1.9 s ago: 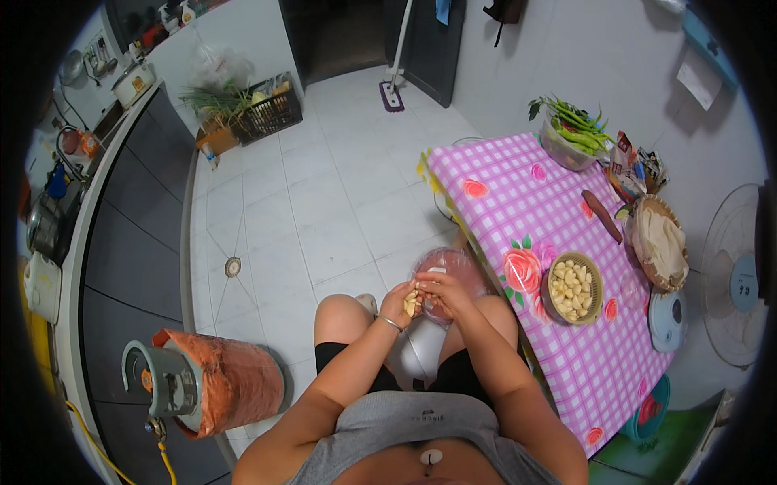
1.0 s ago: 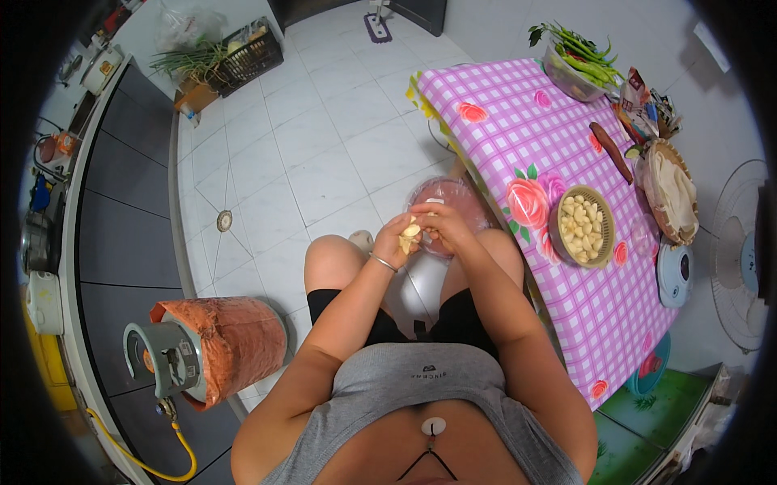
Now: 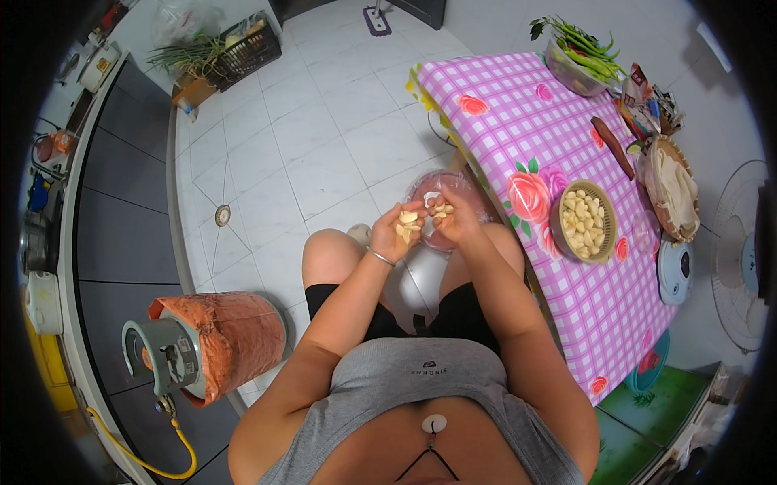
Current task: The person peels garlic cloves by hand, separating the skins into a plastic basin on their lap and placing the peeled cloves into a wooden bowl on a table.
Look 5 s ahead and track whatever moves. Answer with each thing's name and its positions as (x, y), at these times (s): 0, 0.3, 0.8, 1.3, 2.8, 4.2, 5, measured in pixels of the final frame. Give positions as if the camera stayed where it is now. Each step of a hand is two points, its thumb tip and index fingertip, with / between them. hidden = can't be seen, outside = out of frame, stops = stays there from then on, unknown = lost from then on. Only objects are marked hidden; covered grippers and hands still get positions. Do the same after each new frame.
handful of garlic cloves: (409, 224) (408, 224) (409, 227) (411, 223) (419, 228) (417, 220) (438, 216)
left hand: (397, 204)/(420, 203) (398, 207)/(414, 202) (402, 204)/(414, 207) (403, 207)/(417, 209) (410, 210)/(417, 218) (406, 208)/(410, 211) (408, 225)/(416, 207)
right hand: (442, 191)/(438, 196) (425, 203)/(424, 199) (413, 214)/(408, 204) (437, 193)/(431, 194) (420, 206)/(416, 207) (410, 217)/(406, 212) (433, 195)/(431, 198)

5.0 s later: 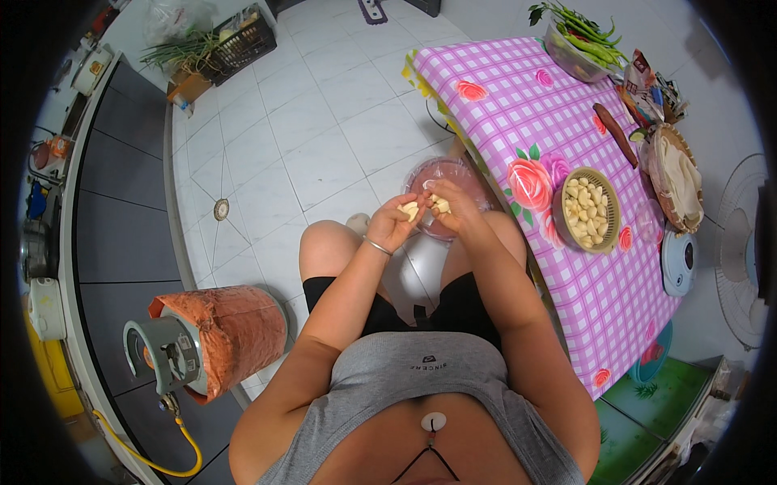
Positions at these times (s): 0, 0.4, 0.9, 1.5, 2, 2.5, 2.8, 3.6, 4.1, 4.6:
handful of garlic cloves: (437, 205) (422, 203) (439, 204) (433, 211) (422, 201) (436, 206) (432, 208) (437, 204) (514, 211) (589, 197)
left hand: (407, 214)/(414, 196) (404, 200)/(413, 195) (405, 203)/(412, 197) (400, 199)/(404, 197) (403, 200)/(406, 201) (403, 198)/(412, 194) (400, 197)/(409, 194) (396, 192)/(406, 198) (398, 198)/(405, 206) (405, 205)/(409, 212)
right hand: (432, 183)/(430, 186) (411, 208)/(408, 201) (428, 189)/(426, 184) (419, 198)/(421, 195) (408, 206)/(407, 198) (424, 192)/(423, 186) (419, 196)/(418, 192) (428, 198)/(426, 191) (508, 221)/(507, 203) (584, 206)/(590, 192)

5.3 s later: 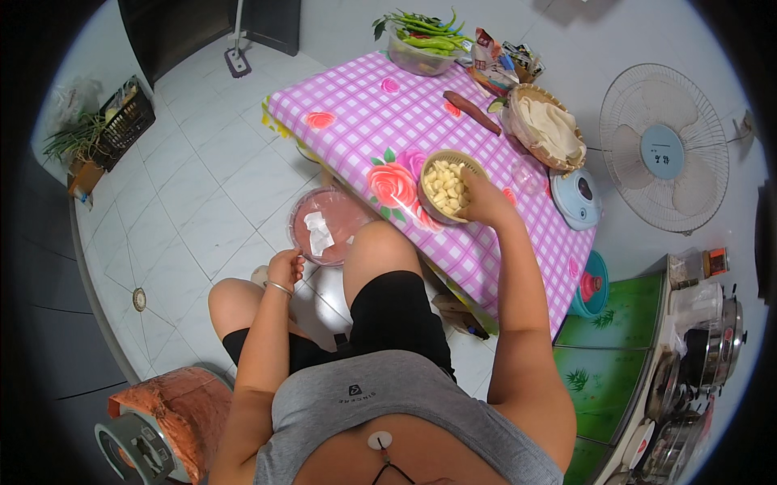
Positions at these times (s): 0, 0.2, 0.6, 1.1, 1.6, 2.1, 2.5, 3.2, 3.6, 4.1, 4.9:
handful of garlic cloves: hidden hidden hidden hidden hidden (469, 173) (478, 176) (479, 177) (454, 176) (319, 221) (279, 248)
left hand: (295, 248)/(300, 253) (295, 250)/(299, 253) (297, 250)/(301, 254) (297, 251)/(302, 254) (297, 251)/(301, 255) (300, 249)/(301, 256) (299, 251)/(304, 254) (300, 252)/(304, 255) (300, 248)/(303, 252) (283, 239)/(296, 230) (267, 242)/(276, 229)
right hand: (460, 211)/(463, 180) (456, 211)/(466, 178) (454, 211)/(465, 181) (446, 207)/(458, 185) (448, 208)/(449, 184) (456, 182)/(457, 172) (478, 165)/(476, 157) (496, 158)/(472, 156) (477, 151)/(451, 152) (330, 194)/(311, 206) (284, 240)/(282, 239)

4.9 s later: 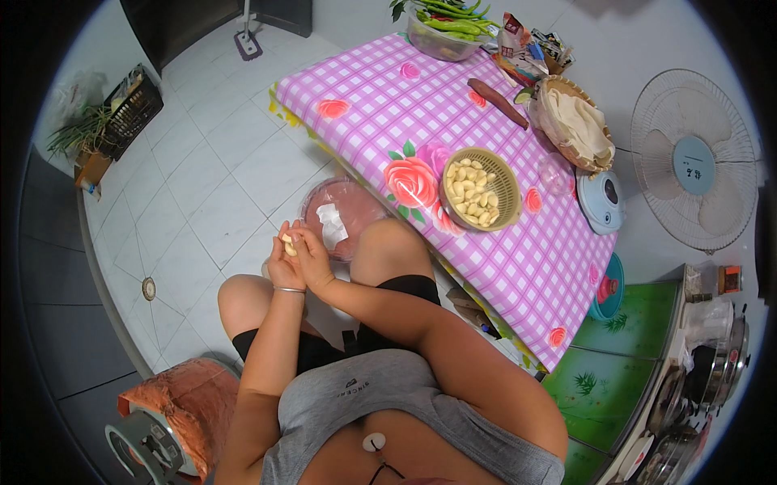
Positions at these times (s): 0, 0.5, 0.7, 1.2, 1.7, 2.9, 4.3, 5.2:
handful of garlic cloves: (289, 245) (286, 247) (284, 249) (285, 241) (282, 239) (285, 239) (178, 300) (277, 246)
left hand: (276, 237)/(286, 224) (282, 235)/(292, 221) (276, 235)/(288, 219) (267, 232)/(277, 216) (266, 231)/(275, 216) (267, 231)/(277, 214) (169, 297)/(168, 282) (259, 237)/(272, 222)
right hand: (294, 237)/(291, 236) (287, 249)/(281, 234) (289, 245)/(280, 230) (299, 240)/(288, 226) (294, 257)/(294, 242) (307, 233)/(301, 228) (282, 246)/(280, 246) (292, 243)/(287, 217)

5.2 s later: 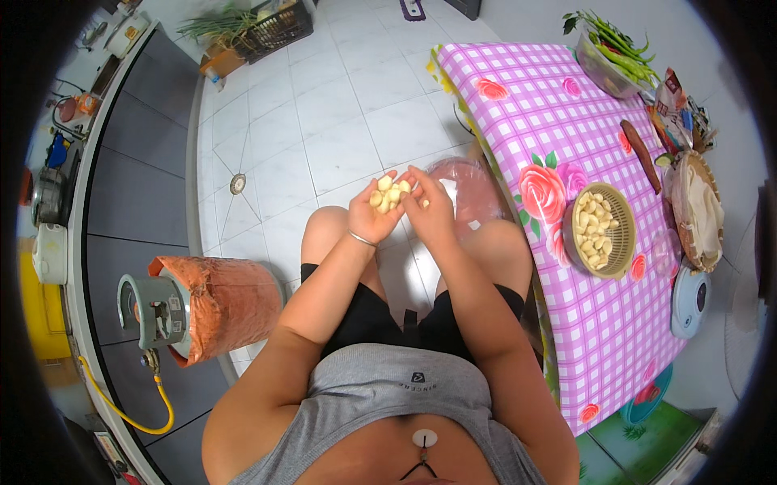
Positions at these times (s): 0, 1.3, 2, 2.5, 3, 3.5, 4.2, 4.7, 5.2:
handful of garlic cloves: (388, 194) (382, 189) (377, 186) (381, 189) (386, 191) (385, 190) (401, 200) (401, 196) (410, 196)
left hand: (375, 178)/(394, 170) (369, 176)/(387, 163) (363, 176)/(381, 162) (369, 175)/(388, 164) (376, 176)/(397, 167) (374, 176)/(396, 167) (388, 182)/(412, 181) (379, 179)/(401, 178) (392, 178)/(403, 188)
right hand: (405, 197)/(412, 172) (393, 203)/(397, 188) (430, 176)/(408, 183) (397, 201)/(401, 193) (401, 198)/(401, 186) (408, 194)/(410, 189) (392, 207)/(394, 195) (431, 181)/(426, 176) (402, 198)/(403, 186)

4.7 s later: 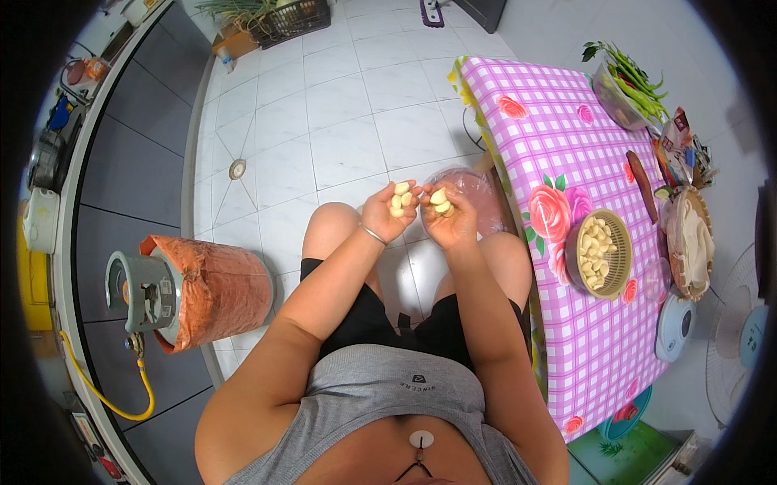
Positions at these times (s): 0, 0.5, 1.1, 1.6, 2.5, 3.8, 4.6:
handful of garlic cloves: (413, 200) (421, 202) (413, 204) (409, 202) (424, 195) (609, 255) hidden
left hand: (392, 181)/(413, 182) (406, 182)/(415, 193) (385, 175)/(415, 182) (369, 169)/(414, 177) (400, 185)/(422, 177) (409, 191)/(418, 194) (407, 195)/(415, 198)
right hand: (446, 189)/(440, 184) (413, 203)/(415, 190) (429, 193)/(431, 188) (405, 210)/(406, 201) (421, 199)/(428, 189) (606, 257)/(616, 245) (582, 242)/(596, 219)

